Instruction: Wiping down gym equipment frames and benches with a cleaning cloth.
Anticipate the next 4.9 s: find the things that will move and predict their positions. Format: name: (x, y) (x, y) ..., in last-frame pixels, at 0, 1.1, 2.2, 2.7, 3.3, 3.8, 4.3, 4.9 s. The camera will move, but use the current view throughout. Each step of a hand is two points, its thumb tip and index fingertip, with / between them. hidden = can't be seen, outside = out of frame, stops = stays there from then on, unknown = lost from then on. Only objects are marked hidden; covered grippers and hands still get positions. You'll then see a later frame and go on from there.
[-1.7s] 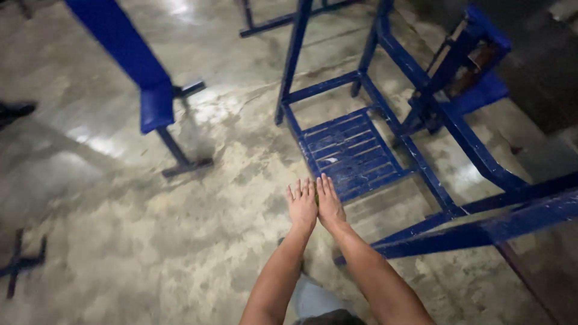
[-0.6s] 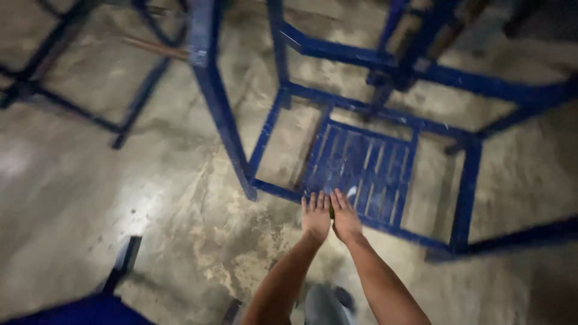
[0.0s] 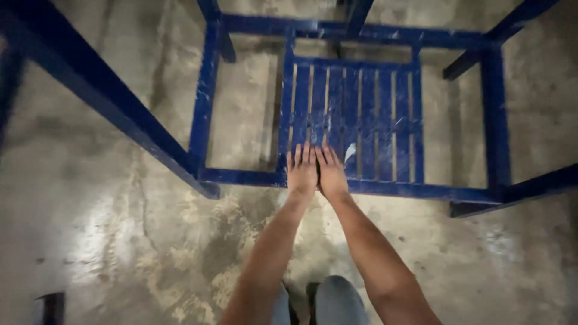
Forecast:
green cleaning cloth: (318, 174) (315, 140) (300, 149) (281, 165) (267, 170) (243, 172) (217, 170) (218, 166)
left hand: (312, 165)/(311, 149) (307, 153)/(309, 140) (300, 161)/(301, 147) (280, 177)/(279, 162) (258, 187)/(260, 170) (235, 194)/(234, 176) (215, 187)/(210, 174) (218, 181)/(214, 168)
right hand: (320, 168)/(318, 148) (307, 161)/(312, 140) (292, 176)/(299, 151) (276, 188)/(279, 167) (267, 190)/(264, 170) (248, 189)/(242, 174) (220, 188)/(213, 173) (225, 184)/(218, 167)

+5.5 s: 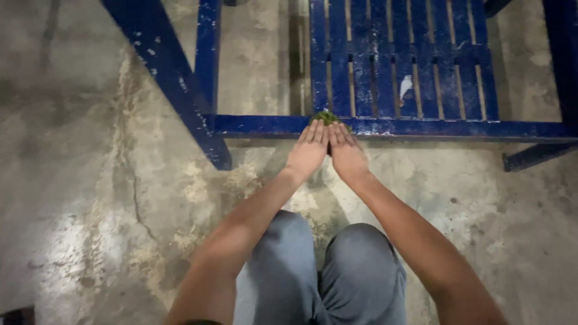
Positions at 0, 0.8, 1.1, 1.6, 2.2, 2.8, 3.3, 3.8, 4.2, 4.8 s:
green cleaning cloth: (326, 120) (362, 119) (372, 110) (375, 108) (375, 106) (393, 107) (399, 112) (426, 114) (427, 117) (450, 109)
left hand: (319, 143)/(322, 124) (355, 139)/(359, 122) (365, 129)/(368, 115) (368, 127)/(369, 111) (372, 123)/(372, 111) (388, 125)/(385, 112) (398, 140)/(395, 117) (417, 133)/(418, 119) (426, 136)/(424, 122) (444, 127)/(443, 112)
right hand: (336, 146)/(332, 126) (362, 149)/(365, 125) (371, 140)/(379, 113) (382, 129)/(382, 111) (380, 127)/(381, 109) (405, 127)/(402, 108) (407, 135)/(406, 115) (437, 138)/(434, 116) (436, 142)/(434, 120) (464, 131)/(461, 111)

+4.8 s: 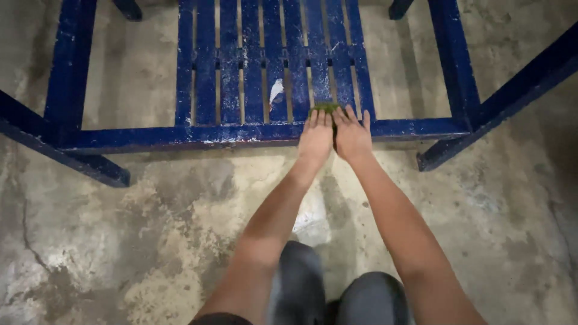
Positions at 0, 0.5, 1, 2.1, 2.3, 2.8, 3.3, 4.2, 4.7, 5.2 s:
green cleaning cloth: (326, 110) (326, 96) (351, 104) (396, 120) (421, 112) (442, 115) (447, 114) (378, 120) (258, 112) (251, 96)
left hand: (326, 128)/(325, 114) (328, 116)/(326, 101) (352, 125)/(350, 110) (398, 142)/(394, 125) (421, 126)/(421, 110) (438, 130)/(438, 114) (441, 134)/(445, 118) (374, 131)/(370, 121) (256, 137)/(256, 116) (249, 118)/(248, 101)
right hand: (339, 132)/(335, 111) (341, 116)/(336, 97) (365, 127)/(362, 106) (412, 145)/(410, 123) (431, 133)/(434, 111) (448, 131)/(451, 115) (446, 138)/(456, 118) (385, 138)/(379, 122) (271, 131)/(267, 112) (263, 116)/(260, 99)

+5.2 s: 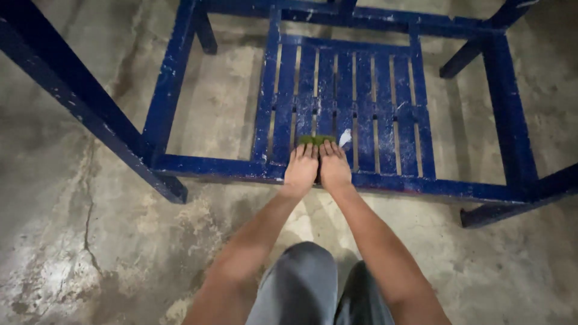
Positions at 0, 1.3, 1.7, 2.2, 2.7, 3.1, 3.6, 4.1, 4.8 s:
green cleaning cloth: (316, 142) (295, 101) (293, 70) (287, 62) (285, 48) (286, 43) (285, 33) (287, 36) (311, 49)
left hand: (313, 161)/(313, 146) (298, 127)/(296, 106) (297, 90)/(292, 73) (283, 87)/(281, 68) (284, 72)/(281, 56) (282, 67)/(282, 50) (284, 59)/(279, 44) (284, 60)/(284, 44) (309, 73)/(311, 57)
right hand: (324, 161)/(323, 145) (308, 127)/(301, 106) (312, 91)/(296, 73) (292, 86)/(287, 66) (290, 69)/(284, 52) (293, 68)/(285, 46) (292, 65)/(284, 42) (291, 66)/(291, 41) (314, 76)/(314, 49)

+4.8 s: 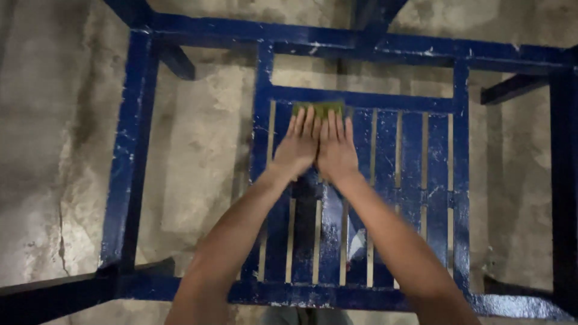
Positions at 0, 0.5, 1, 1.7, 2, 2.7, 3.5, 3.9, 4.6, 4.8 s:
green cleaning cloth: (319, 111) (342, 111) (368, 110) (390, 100) (399, 103) (423, 107) (454, 91) (427, 125) (403, 128) (381, 147)
left hand: (316, 142)/(319, 119) (338, 139)/(341, 117) (361, 140)/(367, 116) (387, 127)/(391, 105) (394, 128)/(401, 107) (423, 132)/(424, 109) (450, 116)/(456, 97) (416, 150)/(422, 129) (390, 153)/(398, 130) (371, 170)/(375, 149)
right hand: (323, 149)/(324, 115) (341, 150)/(348, 118) (372, 146)/(377, 121) (401, 132)/(404, 105) (403, 133)/(409, 110) (437, 143)/(433, 116) (456, 123)/(460, 102) (427, 159)/(433, 132) (401, 162)/(409, 136) (383, 178)/(384, 154)

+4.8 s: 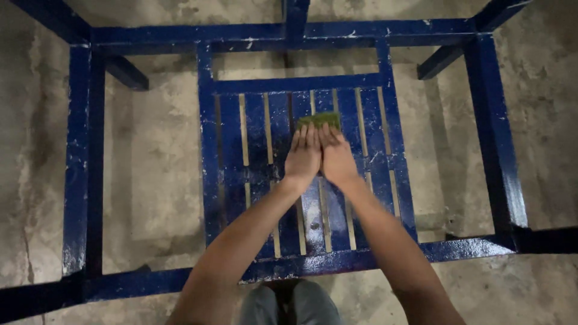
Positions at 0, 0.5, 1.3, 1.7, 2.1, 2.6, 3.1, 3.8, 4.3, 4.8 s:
green cleaning cloth: (318, 123) (292, 126) (269, 134) (258, 118) (245, 115) (218, 122) (217, 150) (269, 175) (303, 166) (315, 169)
left hand: (315, 146)/(315, 126) (293, 156)/(291, 134) (272, 163)/(269, 146) (257, 150)/(255, 127) (241, 145)/(239, 127) (225, 151)/(218, 132) (225, 181)/(220, 158) (266, 207)/(266, 179) (299, 196)/(302, 172) (316, 201)/(316, 174)
right hand: (323, 150)/(321, 128) (302, 152)/(296, 130) (268, 172)/(261, 147) (264, 154)/(259, 131) (250, 148)/(243, 121) (231, 155)/(217, 131) (232, 176)/(225, 152) (272, 200)/(273, 177) (309, 198)/(309, 174) (322, 200)/(323, 177)

